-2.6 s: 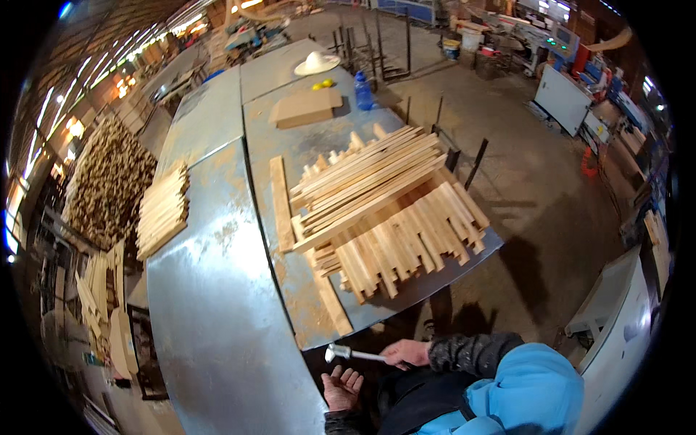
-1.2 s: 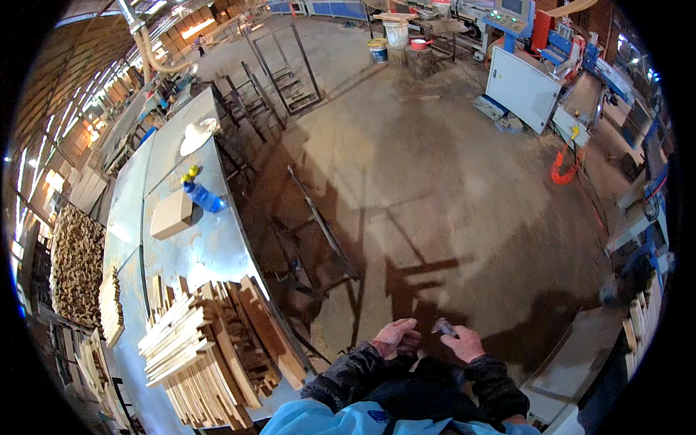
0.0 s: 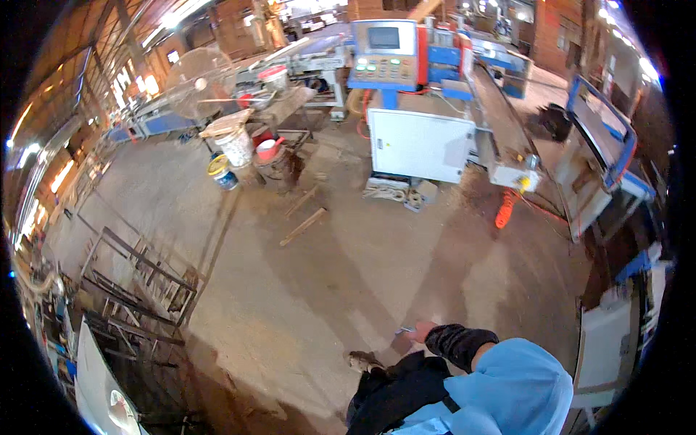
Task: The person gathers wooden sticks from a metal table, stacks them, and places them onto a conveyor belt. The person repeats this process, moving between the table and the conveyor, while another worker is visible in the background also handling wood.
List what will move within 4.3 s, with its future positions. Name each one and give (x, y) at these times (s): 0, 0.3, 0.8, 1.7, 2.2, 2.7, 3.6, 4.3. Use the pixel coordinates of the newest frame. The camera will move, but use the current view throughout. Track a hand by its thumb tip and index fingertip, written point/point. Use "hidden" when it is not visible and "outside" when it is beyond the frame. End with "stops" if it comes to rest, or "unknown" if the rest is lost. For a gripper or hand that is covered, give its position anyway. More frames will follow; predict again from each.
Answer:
digital caliper: (407, 330) (390, 318) (293, 243) (203, 196) (180, 182) (139, 176) (104, 202) (89, 226)
left hand: (342, 417)/(348, 419) (278, 370)/(280, 374) (245, 321)/(248, 326) (176, 247)/(175, 249) (165, 226)/(165, 231) (133, 211)/(133, 212) (103, 205)/(104, 204) (88, 225)/(89, 226)
right hand: (403, 337)/(416, 334) (386, 324)/(400, 325) (291, 244)/(304, 243) (220, 203)/(229, 202) (178, 184)/(183, 183) (138, 175)/(142, 175) (103, 199)/(104, 200) (90, 224)/(91, 226)

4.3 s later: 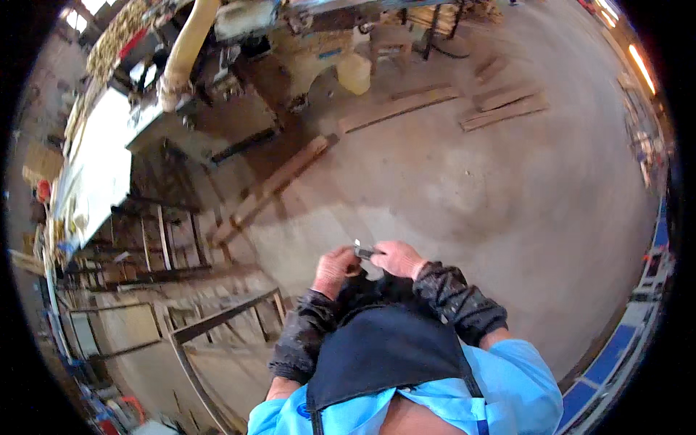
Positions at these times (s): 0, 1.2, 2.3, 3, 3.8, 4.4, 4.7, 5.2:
digital caliper: (367, 251) (195, 175) (147, 104) (144, 80) (137, 47) stops
red plastic case: hidden hidden (134, 40) (134, 40) (150, 39) stops
left hand: (355, 253)/(360, 253) (187, 182)/(193, 179) (142, 107)/(147, 105) (123, 68)/(123, 65) (132, 51)/(135, 45) stops
right hand: (376, 257)/(380, 253) (194, 174)/(197, 172) (144, 105)/(149, 98) (149, 78)/(152, 75) (141, 46)/(144, 42) (143, 41)/(146, 38) (145, 38)/(149, 34) (146, 33)/(146, 29)

